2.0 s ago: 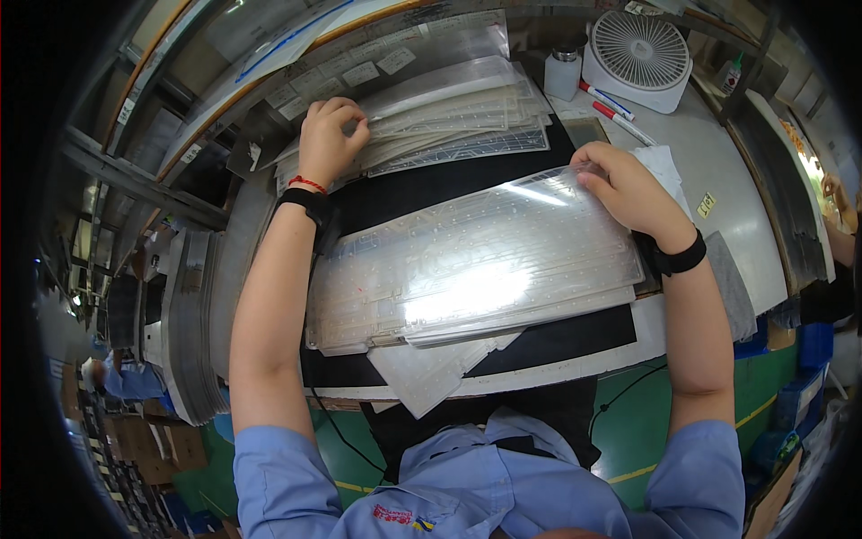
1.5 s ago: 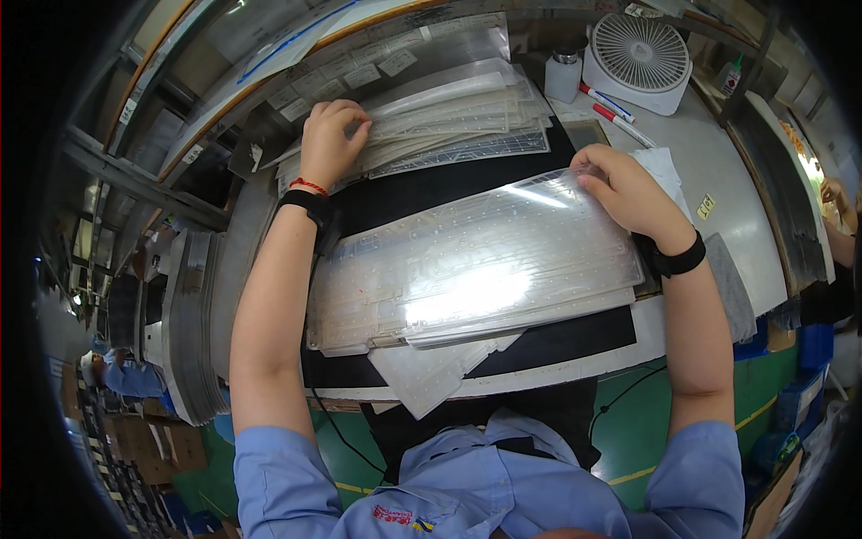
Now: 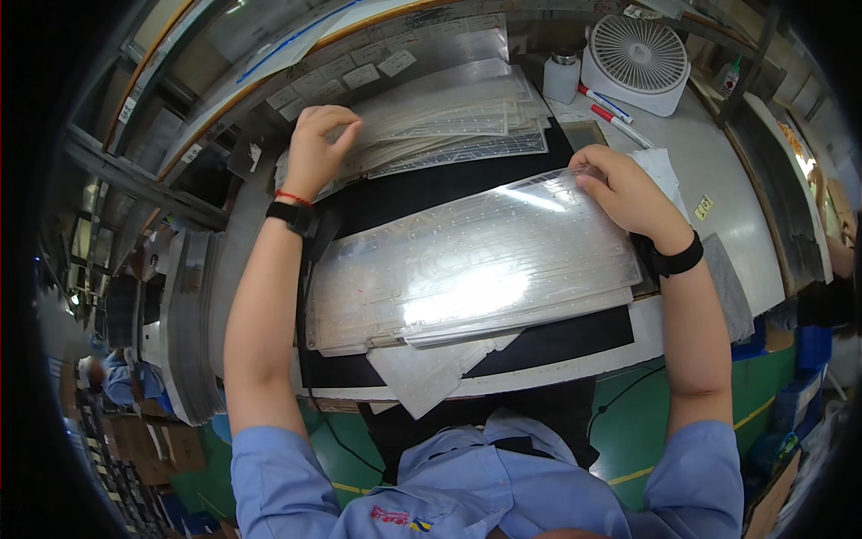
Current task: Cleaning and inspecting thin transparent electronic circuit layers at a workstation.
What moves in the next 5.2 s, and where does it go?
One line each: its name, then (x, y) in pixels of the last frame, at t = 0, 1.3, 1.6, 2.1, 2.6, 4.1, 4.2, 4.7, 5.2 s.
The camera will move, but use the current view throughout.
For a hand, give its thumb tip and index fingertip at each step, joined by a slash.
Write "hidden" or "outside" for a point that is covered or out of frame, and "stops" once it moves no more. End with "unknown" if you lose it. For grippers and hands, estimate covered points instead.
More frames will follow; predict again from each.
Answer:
transparent circuit sheet: (458, 236) (458, 207) (462, 190) (470, 194) (478, 320) (454, 352) (454, 352) (454, 352) (467, 323)
left hand: (354, 124)/(355, 118) (318, 210)/(335, 208) (317, 209)/(331, 208) (297, 217)/(303, 210) (331, 284)/(338, 274) (532, 470)/(545, 434) (536, 461)/(547, 429) (381, 405)/(400, 399) (358, 348)/(359, 323)
right hand: (583, 179)/(577, 169) (607, 147)/(598, 138) (619, 136)/(611, 119) (701, 99)/(682, 83) (666, 246)/(669, 223) (486, 425)/(473, 430) (465, 430)/(437, 445) (656, 167)/(655, 148) (679, 152)/(683, 159)

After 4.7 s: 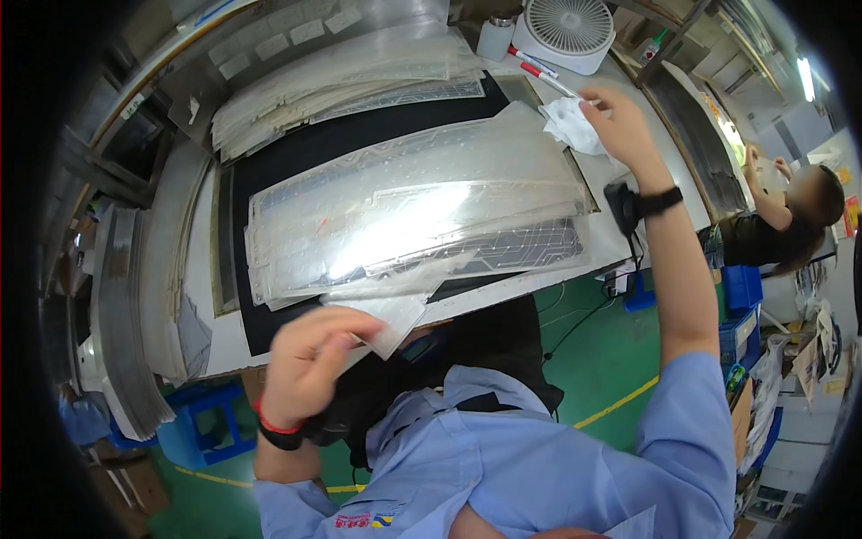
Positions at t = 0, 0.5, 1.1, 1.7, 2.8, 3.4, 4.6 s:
transparent circuit sheet: (444, 247) (425, 243) (395, 237) (369, 240) stops
white wiping cloth: (572, 125) (588, 122) (375, 214) (398, 177) (409, 168) (360, 229) (358, 231)
left hand: (350, 341)/(370, 331) (308, 296)/(308, 266) (352, 304)/(339, 265) (357, 311)/(345, 272) (361, 306)/(346, 259) stops
right hand: (583, 107)/(582, 93) (601, 101)/(604, 108) (391, 222)/(377, 208) (378, 247)/(361, 235) (382, 239)/(362, 228) (377, 235)/(367, 225) (378, 233)/(367, 223)

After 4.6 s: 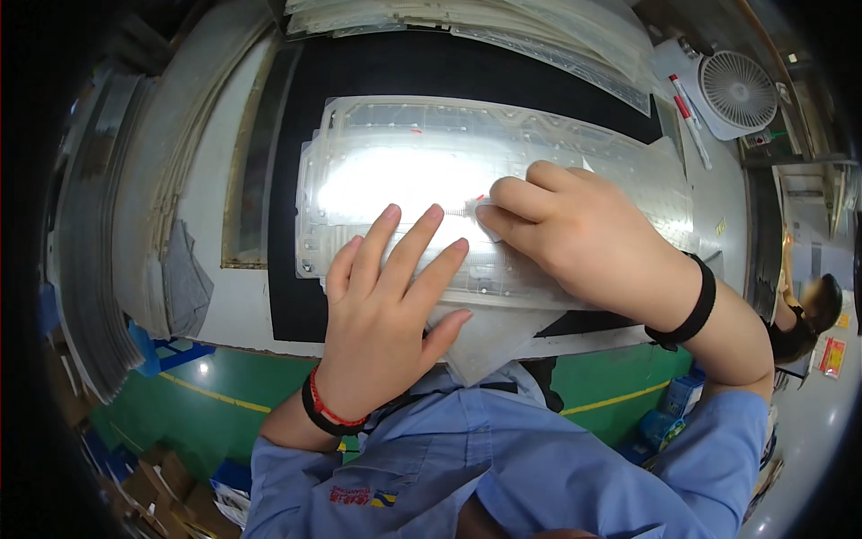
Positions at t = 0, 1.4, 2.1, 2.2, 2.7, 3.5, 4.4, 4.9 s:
transparent circuit sheet: (492, 232) hidden (494, 229) (494, 228) (500, 236) (512, 250) (489, 134) (489, 63)
white wiping cloth: (477, 212) (489, 206) (490, 208) (474, 203) (495, 209) (602, 213) (751, 295) (728, 184)
right hand: (521, 242)/(509, 219) (521, 220)/(507, 204) (525, 228)/(507, 207) (522, 228)/(498, 204) (536, 226)/(510, 203) (627, 205)/(589, 167) (772, 297)/(784, 266) (753, 167)/(742, 152)

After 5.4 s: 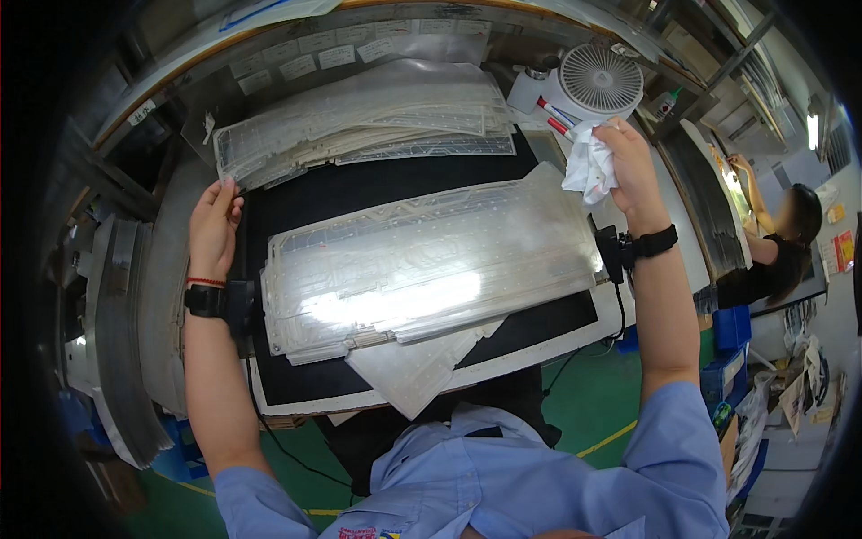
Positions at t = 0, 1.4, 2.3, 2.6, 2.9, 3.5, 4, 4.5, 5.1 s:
transparent circuit sheet: (347, 124) (362, 114) stops
transparent circuit sheet: (424, 240) (408, 237) (405, 229) (413, 228) (404, 214) (429, 249) (421, 261) (410, 264) (410, 263)
white wiping cloth: (589, 163) (518, 226) (608, 243) (620, 218) (634, 162) (552, 69) (553, 76) (349, 302) (353, 302)
left hand: (227, 178)/(234, 177) (290, 233)/(293, 228) (284, 205)/(288, 210) (274, 225)/(286, 216) (259, 209)/(265, 204) (289, 219)/(296, 189) (303, 240)/(311, 234) (305, 254)/(304, 245) (309, 253)/(306, 248)
right hand: (597, 126)/(592, 126) (527, 198)/(524, 201) (623, 183)/(626, 206) (626, 178)/(619, 185) (631, 141)/(630, 137) (551, 74)/(552, 66) (557, 77)/(551, 65) (373, 306)/(367, 301) (385, 311)/(358, 301)

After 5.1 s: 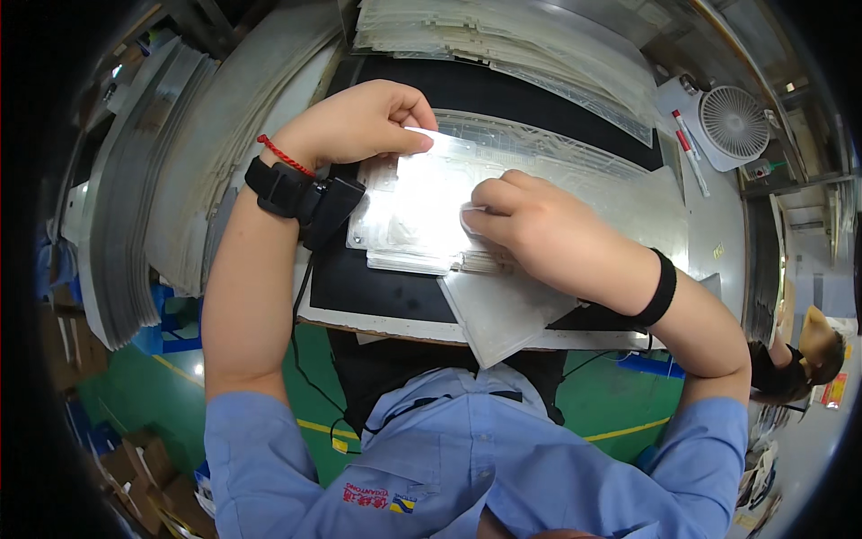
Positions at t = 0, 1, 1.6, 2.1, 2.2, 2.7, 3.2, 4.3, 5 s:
transparent circuit sheet: (525, 202) (529, 136) (512, 136) (493, 185) (491, 181) (519, 83) (523, 41) stops
transparent circuit sheet: hidden hidden hidden hidden hidden (523, 192) (522, 180) (447, 192) (456, 208)
white wiping cloth: (469, 220) (719, 174) (680, 188) (680, 189) (680, 189) (679, 188) (681, 189) (620, 246) (583, 272)
left hand: (430, 147)/(424, 140) (389, 57)/(401, 56) (354, 57)/(364, 58) (354, 68)/(374, 66) (356, 61)/(378, 58) (342, 37)/(359, 36) (394, 115)/(400, 90) (504, 226)/(533, 202) (500, 266)/(538, 210)
right hand: (502, 244)/(475, 221) (734, 180)/(738, 158) (691, 181)/(692, 173) (691, 179)/(692, 172) (692, 180)/(693, 172) (691, 179)/(693, 170) (692, 179)/(693, 171) (648, 246)/(632, 217) (597, 271)/(587, 245)

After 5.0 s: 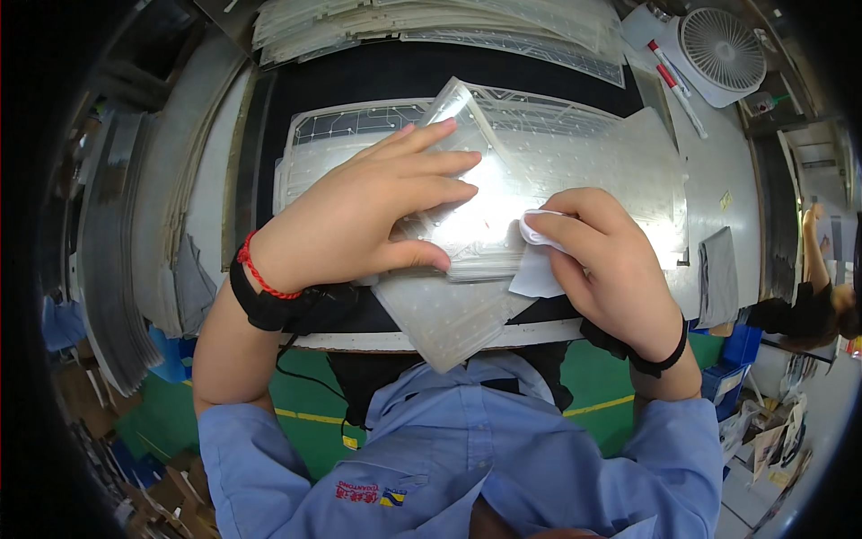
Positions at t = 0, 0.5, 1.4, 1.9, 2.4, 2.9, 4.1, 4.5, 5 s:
transparent circuit sheet: (411, 195) (385, 187) hidden hidden hidden hidden hidden hidden hidden
transparent circuit sheet: hidden hidden (477, 150) (477, 150) (467, 158) (476, 160) (496, 172) stops
white wiping cloth: (539, 256) (716, 145) (699, 130) (700, 135) (697, 133) (740, 139) (539, 239) stops
left hand: (437, 263)/(472, 191) (404, 238)/(437, 123) (129, 71)/(135, 51) (212, 42)/(233, 34) (281, 107)/(304, 114) (447, 219)/(474, 177) (449, 234)/(479, 201) stops
right hand: (559, 252)/(538, 224) (737, 130)/(738, 105) (719, 125)/(722, 117) (717, 122)/(719, 114) (715, 121)/(717, 113) (748, 125)/(747, 110) (567, 257)/(537, 229) (573, 257)/(540, 227) (554, 239)/(520, 220)

